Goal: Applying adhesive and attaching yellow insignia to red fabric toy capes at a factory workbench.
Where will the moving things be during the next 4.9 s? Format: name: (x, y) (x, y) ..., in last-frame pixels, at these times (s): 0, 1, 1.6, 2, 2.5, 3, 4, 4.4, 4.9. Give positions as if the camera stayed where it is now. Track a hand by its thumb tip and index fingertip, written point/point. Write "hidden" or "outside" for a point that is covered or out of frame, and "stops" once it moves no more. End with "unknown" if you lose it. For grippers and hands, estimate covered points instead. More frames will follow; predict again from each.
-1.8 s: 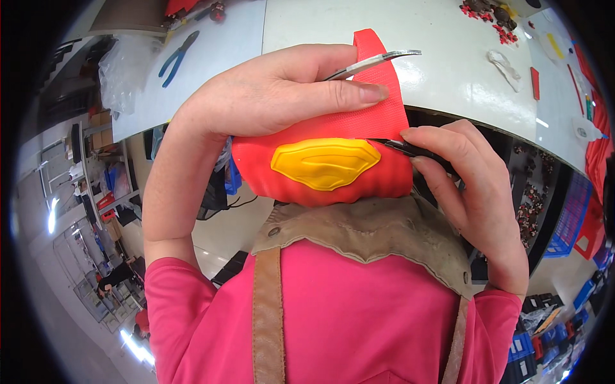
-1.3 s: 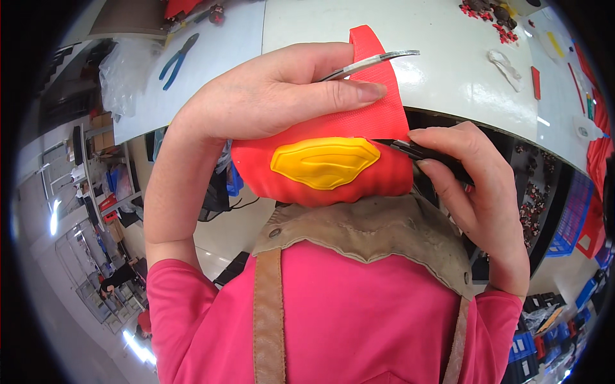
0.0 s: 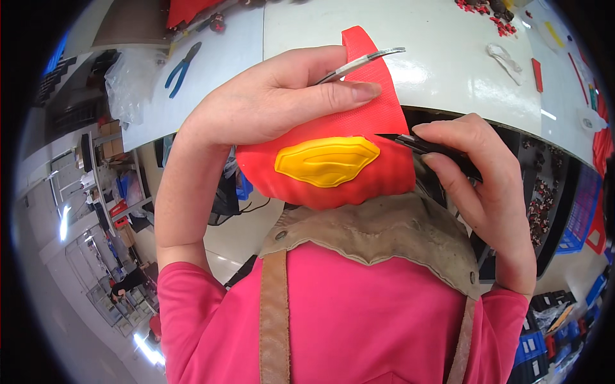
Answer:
red toy cape with yellow insignia: (329, 142) (326, 143) (328, 144) (327, 144) (339, 154) (343, 151) (353, 155) stops
curved metal tweezers: (357, 62) (359, 69) (366, 68) (368, 65) (392, 80) (393, 60) (402, 61) (394, 56) (400, 61)
black craft knife: (430, 148) (422, 154) (422, 153) (422, 154) (434, 179) (443, 181) (455, 164) (442, 168) (438, 177)
left hand: (370, 95)/(378, 84) (373, 100)/(377, 86) (379, 99)/(385, 87) (379, 98)/(386, 88) (406, 111)/(408, 91) (408, 88)/(402, 88) (422, 87)/(402, 90) (414, 80)/(395, 86) (422, 85)/(402, 92)
right hand: (437, 160)/(426, 132) (428, 165)/(414, 138) (430, 166)/(415, 138) (430, 166)/(414, 140) (438, 165)/(417, 159) (442, 160)/(419, 162) (464, 170)/(446, 147) (449, 170)/(434, 150) (444, 171)/(429, 156)

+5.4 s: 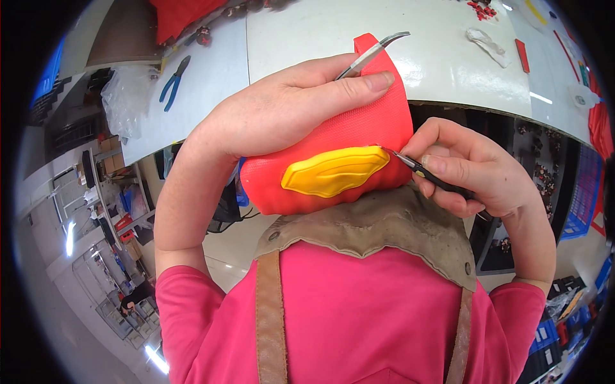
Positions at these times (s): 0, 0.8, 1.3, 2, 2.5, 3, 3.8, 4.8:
red toy cape with yellow insignia: (332, 150) (326, 152) (311, 148) (320, 149) (330, 152) stops
curved metal tweezers: (369, 54) (360, 59) (342, 57) (355, 60) (364, 62) (361, 62) (367, 61) (369, 58)
black craft knife: (431, 178) (441, 140) (404, 149) (403, 152) (424, 151) (422, 153) (422, 151) (425, 146)
left hand: (388, 76)/(379, 84) (380, 80)/(376, 92) (357, 77)/(362, 88) (370, 80)/(371, 91) (383, 86)/(384, 91) (380, 85)/(381, 91) (385, 84)/(385, 91) (387, 76)/(382, 87)
right hand: (431, 153)/(412, 153) (432, 157)/(427, 132) (407, 159)/(401, 136) (431, 163)/(416, 140) (424, 164)/(417, 134) (420, 165)/(414, 136) (427, 163)/(415, 144) (425, 160)/(417, 137)

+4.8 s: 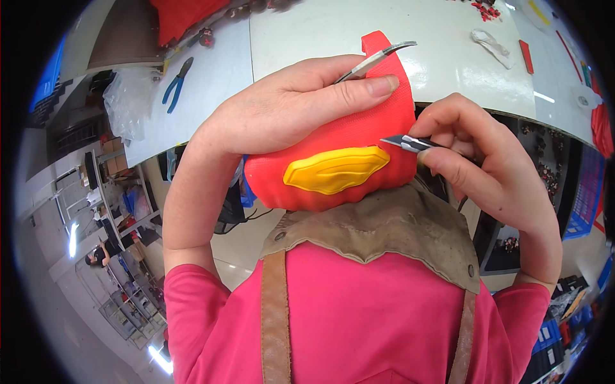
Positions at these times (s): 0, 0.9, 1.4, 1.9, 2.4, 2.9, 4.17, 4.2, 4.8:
red toy cape with yellow insignia: (334, 150) (334, 148) (334, 148) (333, 146) (335, 148) (339, 150) (317, 148) (318, 148) (322, 147)
curved metal tweezers: (373, 60) (375, 56) (376, 55) (375, 53) (378, 57) (380, 58) (359, 62) (360, 62) (362, 58)
black craft knife: (430, 148) (404, 148) (408, 144) (411, 148) (409, 149) (425, 146) (419, 131) (420, 131) (433, 134)
left hand: (392, 79)/(386, 89) (390, 76)/(385, 87) (391, 77)/(383, 86) (390, 73)/(384, 83) (389, 77)/(384, 88) (395, 80)/(388, 88) (364, 80)/(364, 86) (364, 80)/(364, 86) (377, 77)/(371, 84)
right hand: (430, 162)/(421, 139) (445, 165)/(421, 147) (452, 164)/(425, 144) (439, 163)/(420, 141) (437, 163)/(418, 142) (442, 159)/(419, 147) (424, 147)/(394, 142) (426, 147)/(396, 142) (438, 150)/(413, 138)

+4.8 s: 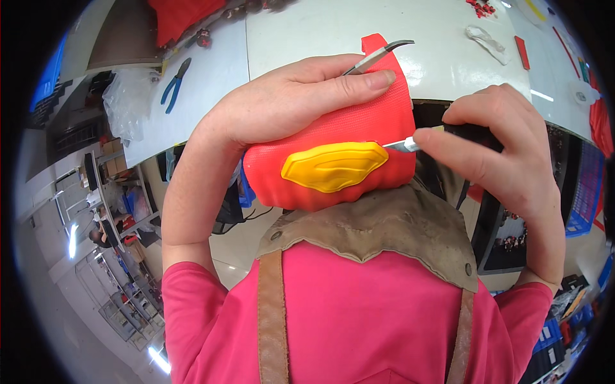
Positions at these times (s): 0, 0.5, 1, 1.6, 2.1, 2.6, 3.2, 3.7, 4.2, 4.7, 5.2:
red toy cape with yellow insignia: (333, 147) (339, 148) (350, 151) (358, 157) (361, 156) (364, 148) (361, 151) (361, 148) (364, 147) (361, 148) (360, 151)
curved metal tweezers: (376, 55) (384, 57) (397, 59) (408, 68) (423, 63) (431, 63) (425, 61) (422, 59) (427, 60) (421, 59) (420, 62)
black craft knife: (448, 134) (432, 138) (438, 143) (432, 150) (439, 143) (456, 143) (448, 144) (446, 137) (446, 140) (441, 140) (435, 144)
left hand: (394, 74)/(382, 83) (402, 79)/(389, 86) (416, 82)/(401, 87) (423, 93)/(405, 99) (424, 88)/(415, 87) (434, 88)/(424, 88) (435, 93)/(426, 91) (433, 87)/(425, 92) (431, 89)/(422, 89) (434, 83)/(420, 90) (432, 87)/(422, 95)
right hand: (452, 152)/(429, 138) (434, 151)/(421, 128) (444, 155)/(431, 134) (449, 161)/(439, 142) (464, 151)/(446, 134) (447, 155)/(463, 125) (443, 157)/(460, 128) (436, 150)/(463, 127) (436, 148)/(464, 132) (436, 151)/(467, 131) (435, 155)/(462, 134)

